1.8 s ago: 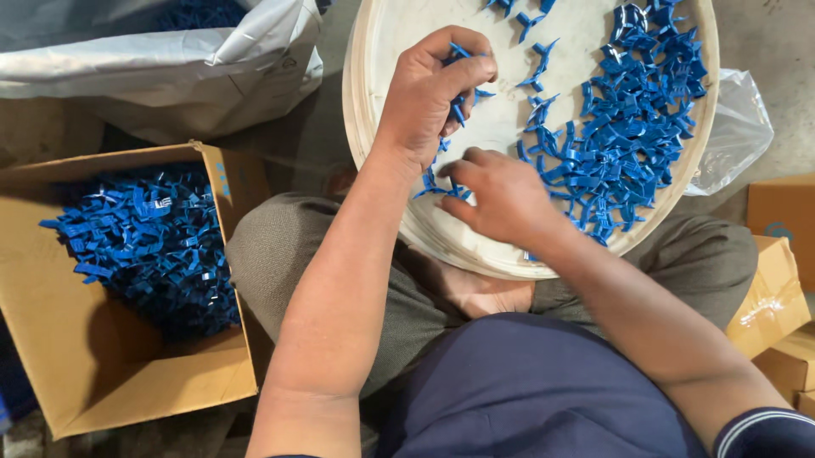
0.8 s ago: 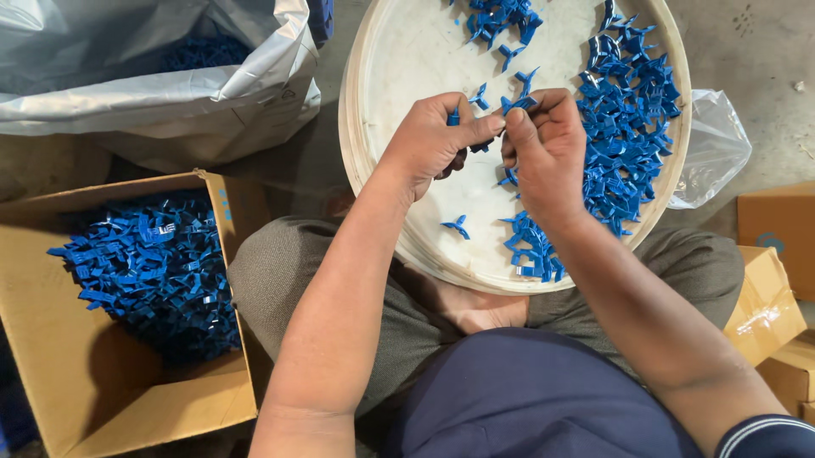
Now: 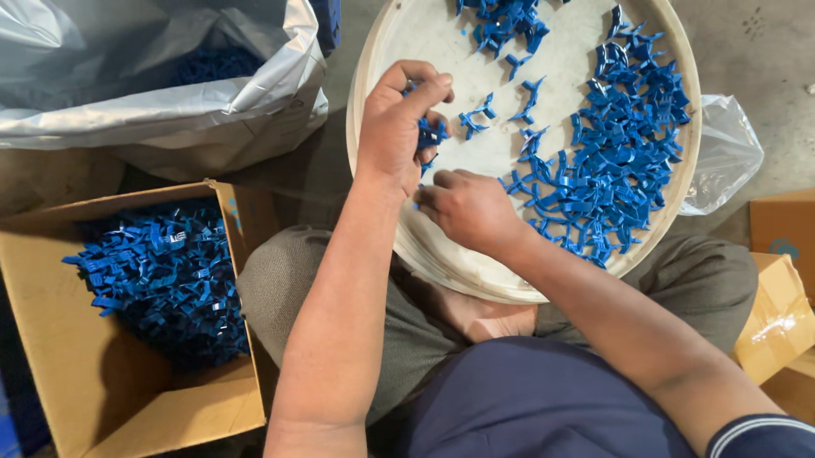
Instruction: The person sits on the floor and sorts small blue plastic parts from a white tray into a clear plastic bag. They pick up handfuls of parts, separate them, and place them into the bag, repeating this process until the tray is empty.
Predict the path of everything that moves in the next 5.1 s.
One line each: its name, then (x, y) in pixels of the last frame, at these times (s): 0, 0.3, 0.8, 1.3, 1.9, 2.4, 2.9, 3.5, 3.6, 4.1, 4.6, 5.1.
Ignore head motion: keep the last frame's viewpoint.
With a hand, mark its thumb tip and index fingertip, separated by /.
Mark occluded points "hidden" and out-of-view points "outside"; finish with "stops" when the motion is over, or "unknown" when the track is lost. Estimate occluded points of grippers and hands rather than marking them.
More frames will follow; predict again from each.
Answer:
handful of small blue plastic parts: (424, 125) (449, 130) (438, 109) (428, 127) (432, 124) (440, 128) (440, 124) (417, 123) (417, 120) (383, 112) hidden hidden
left hand: (444, 78)/(433, 81) (490, 106)/(477, 134) (462, 79)/(452, 110) (450, 80)/(444, 97) (445, 73)/(439, 95) (461, 85)/(457, 88) (465, 83)/(461, 89) (420, 61)/(424, 71) (417, 61)/(418, 70) (375, 55)/(369, 57) outside (432, 55)/(409, 33)
right hand: (426, 207)/(423, 199) (526, 125)/(528, 118) (521, 119)/(524, 121) (481, 123)/(477, 115) (486, 174)/(496, 157) (473, 193)/(473, 182) (471, 196)/(480, 195) (470, 114)/(483, 98) (449, 128)/(459, 110) (518, 258)/(513, 234) (539, 165)/(544, 152) (477, 106)/(494, 55)

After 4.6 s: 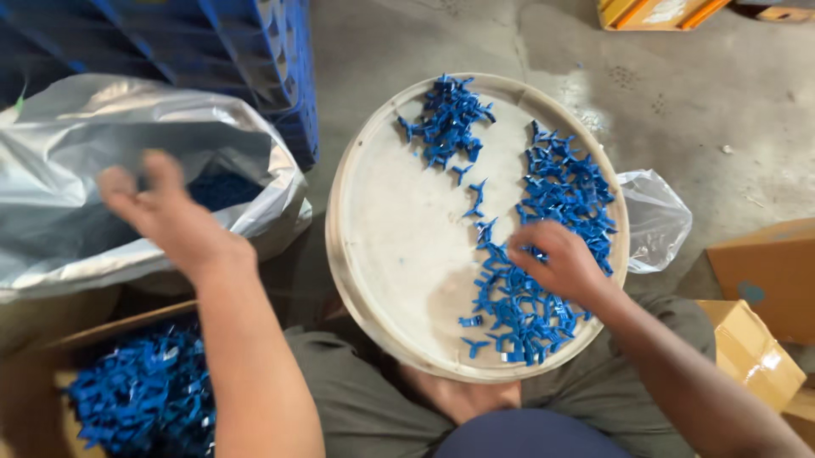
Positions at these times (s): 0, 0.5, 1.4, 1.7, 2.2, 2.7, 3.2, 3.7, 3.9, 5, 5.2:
handful of small blue plastic parts: hidden hidden hidden (465, 222) (466, 204) (422, 195) (439, 191) (471, 238) (468, 237) (471, 212) (460, 210)
left hand: (162, 156)/(122, 165) (411, 184)/(391, 168) (488, 250)/(475, 230) (486, 222)/(467, 220) (494, 197)/(482, 213) (420, 161)/(431, 163) (470, 193)/(456, 201) (490, 258)/(473, 254) (489, 250)/(475, 249) (503, 218)/(483, 220) (484, 203)/(474, 206)
right hand: (515, 259)/(517, 247) (455, 214)/(462, 174) (495, 223)/(483, 231) (491, 234)/(482, 219) (497, 208)/(498, 201) (510, 255)/(507, 234) (486, 280)/(485, 260) (501, 250)/(509, 229) (503, 245)/(509, 229) (490, 236)/(494, 218) (485, 239)/(495, 218)

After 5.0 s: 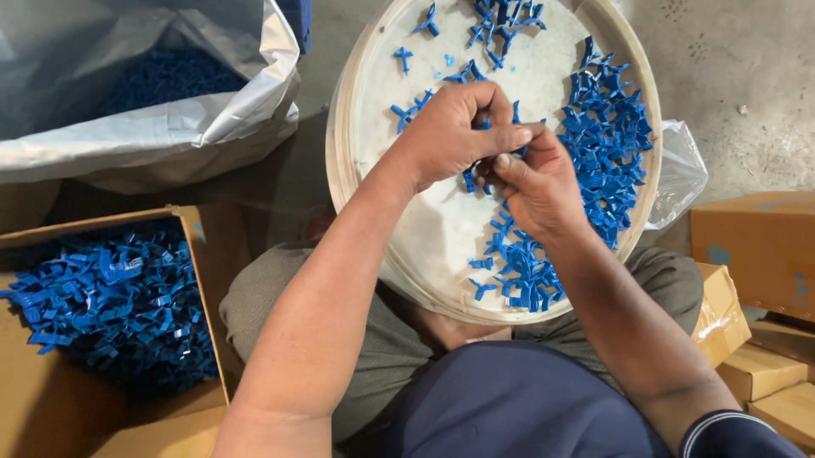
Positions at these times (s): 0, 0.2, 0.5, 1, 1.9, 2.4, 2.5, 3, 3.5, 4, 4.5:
handful of small blue plastic parts: (484, 123) (477, 117) (471, 129) (473, 112) (451, 136) (399, 78) (394, 75) (405, 69) (396, 56) (402, 64) (408, 73)
left hand: (522, 137)/(497, 136) (511, 112)/(494, 115) (496, 102)/(494, 110) (515, 111)/(498, 118) (473, 65)/(486, 103) (393, 39)/(400, 28) (386, 36)/(397, 27) (413, 31)/(414, 36) (437, 42)/(423, 51) (491, 114)/(471, 116) (414, 25)/(420, 25)
right hand: (498, 157)/(507, 135) (492, 159)/(508, 135) (501, 153)/(506, 141) (555, 134)/(560, 126) (540, 121)/(539, 95) (486, 169)/(484, 151) (455, 181)/(456, 156) (457, 134)/(446, 98) (479, 163)/(491, 154) (485, 145)/(492, 140) (444, 148)/(455, 129)

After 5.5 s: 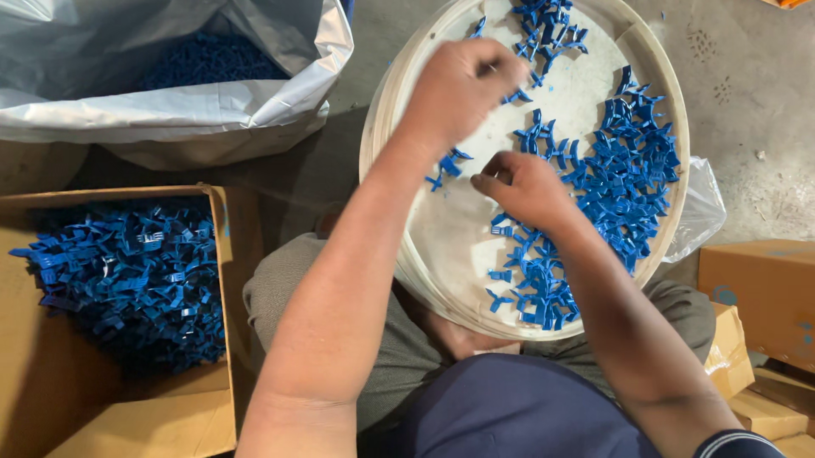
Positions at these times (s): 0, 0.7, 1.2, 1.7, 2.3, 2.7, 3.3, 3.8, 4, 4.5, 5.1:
handful of small blue plastic parts: (484, 70) (466, 90) (474, 85) (491, 122) (422, 54) (421, 63) (415, 57) (420, 58) (421, 58) (436, 58) (440, 40)
left hand: (528, 69)/(522, 76) (505, 99)/(473, 105) (510, 90)/(481, 98) (524, 106)/(512, 123) outside outside/(432, 6) outside/(415, 8) outside/(424, 8) outside/(428, 2) outside/(443, 13) outside
right hand: (479, 183)/(490, 179) (480, 171)/(480, 162) (475, 169)/(466, 158) (511, 161)/(500, 160) (472, 83)/(478, 57) (467, 82)/(479, 71) (450, 71)/(469, 42) (504, 160)/(510, 159) (498, 139)/(513, 126) (523, 102)/(524, 64) (488, 140)/(476, 107)

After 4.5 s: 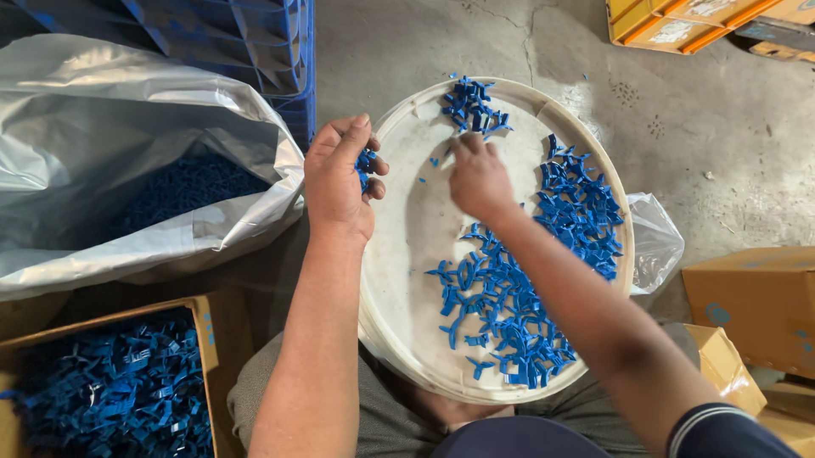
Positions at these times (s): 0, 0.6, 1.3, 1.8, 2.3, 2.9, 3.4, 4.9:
right hand: (459, 173)/(452, 143) (433, 214)/(416, 189) (449, 208)/(464, 203) (442, 207)/(445, 204) (431, 209)/(442, 207) (443, 208)/(459, 208) (415, 189)/(429, 179) (397, 219)/(403, 207)

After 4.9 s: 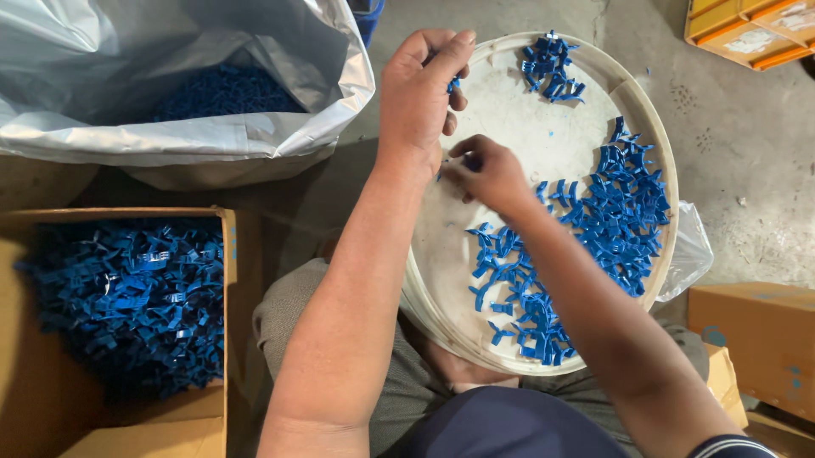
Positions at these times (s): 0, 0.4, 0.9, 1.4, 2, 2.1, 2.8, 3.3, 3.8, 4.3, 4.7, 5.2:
handful of small blue plastic parts: (452, 84) (452, 87) (472, 108) (251, 60) hidden hidden hidden hidden hidden hidden hidden hidden
cluster of blue plastic parts: (551, 69) (551, 69) (551, 69) (551, 69) (518, 111) (499, 145) (491, 185) stops
handful of small blue plastic parts: hidden hidden hidden hidden hidden hidden hidden (501, 152) (488, 106) (480, 115) (474, 122) (467, 131)
left hand: (469, 39)/(462, 54) (466, 41)/(463, 58) (455, 40)/(476, 71) outside (456, 60)/(443, 47) (475, 87)/(462, 59) (474, 162)/(479, 151) (507, 176)/(499, 160) (484, 87)/(493, 92) (473, 73)/(475, 77) (487, 76)/(485, 76) (463, 53)/(491, 79)
right hand: (449, 171)/(456, 161) (448, 189)/(455, 172) (494, 125)/(487, 86) (518, 120)/(518, 110) (488, 140)/(507, 91) (483, 178)/(480, 137) (547, 146)/(546, 138) (521, 146)/(512, 138) (528, 149)/(551, 122) (534, 131)/(543, 126) (481, 148)/(490, 144) (501, 128)/(494, 99)

